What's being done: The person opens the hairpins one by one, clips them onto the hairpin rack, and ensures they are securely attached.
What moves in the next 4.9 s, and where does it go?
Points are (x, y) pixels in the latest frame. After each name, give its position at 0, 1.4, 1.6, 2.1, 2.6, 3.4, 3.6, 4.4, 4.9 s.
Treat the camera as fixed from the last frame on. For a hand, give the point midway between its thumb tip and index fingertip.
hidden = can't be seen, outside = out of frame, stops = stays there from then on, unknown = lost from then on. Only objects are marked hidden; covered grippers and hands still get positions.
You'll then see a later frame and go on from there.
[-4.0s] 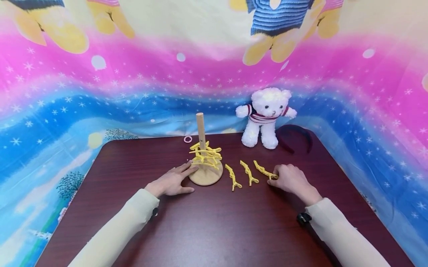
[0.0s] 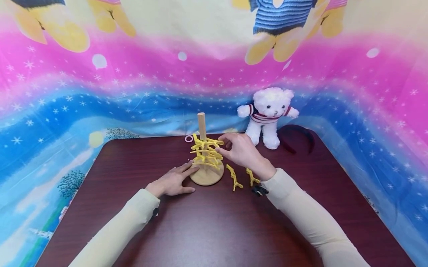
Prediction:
yellow hair clip: (250, 174) (250, 174) (250, 174) (250, 174) (250, 172) (249, 171) (249, 170) (250, 156) (248, 146)
right hand: (219, 146) (244, 162) (247, 167) (254, 178) (257, 185) (258, 184) (259, 181) (260, 162) (258, 153)

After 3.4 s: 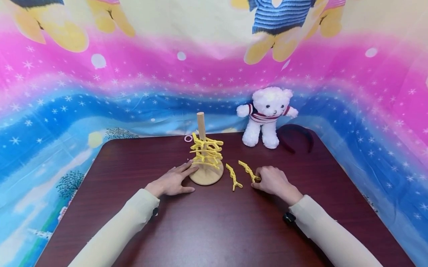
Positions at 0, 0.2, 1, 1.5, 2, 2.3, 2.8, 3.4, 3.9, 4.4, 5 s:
yellow hair clip: (249, 171) (249, 169) (249, 156) (247, 145) (242, 136) (234, 135) (218, 134) (209, 134) stops
right hand: (258, 184) (258, 181) (259, 161) (258, 152) (254, 143) (247, 142) (230, 141) (220, 139) stops

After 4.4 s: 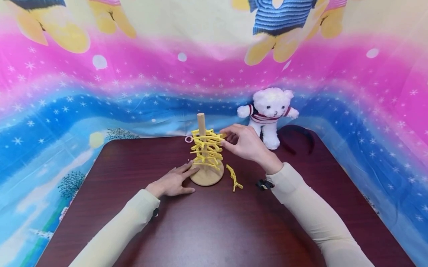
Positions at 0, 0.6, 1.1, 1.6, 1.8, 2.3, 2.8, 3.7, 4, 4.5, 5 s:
yellow hair clip: (234, 177) (234, 177) (234, 177) (234, 177) (234, 177) (234, 177) (233, 177) (234, 172) (236, 169) (241, 160) (241, 146)
right hand: (222, 139) (222, 140) (225, 141) (237, 154) (238, 161) (239, 177) (239, 188) (246, 184) (248, 179) (250, 164) (251, 154)

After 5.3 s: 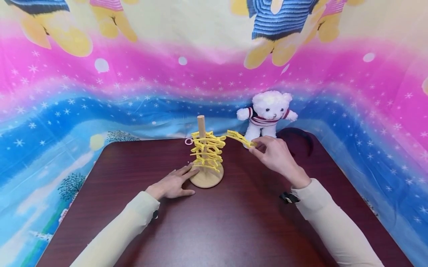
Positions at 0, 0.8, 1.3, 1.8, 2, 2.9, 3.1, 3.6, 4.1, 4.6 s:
yellow hair clip: (240, 139) (231, 131) (217, 130) (210, 129) stops
right hand: (253, 147) (244, 139) (229, 136) (223, 136) stops

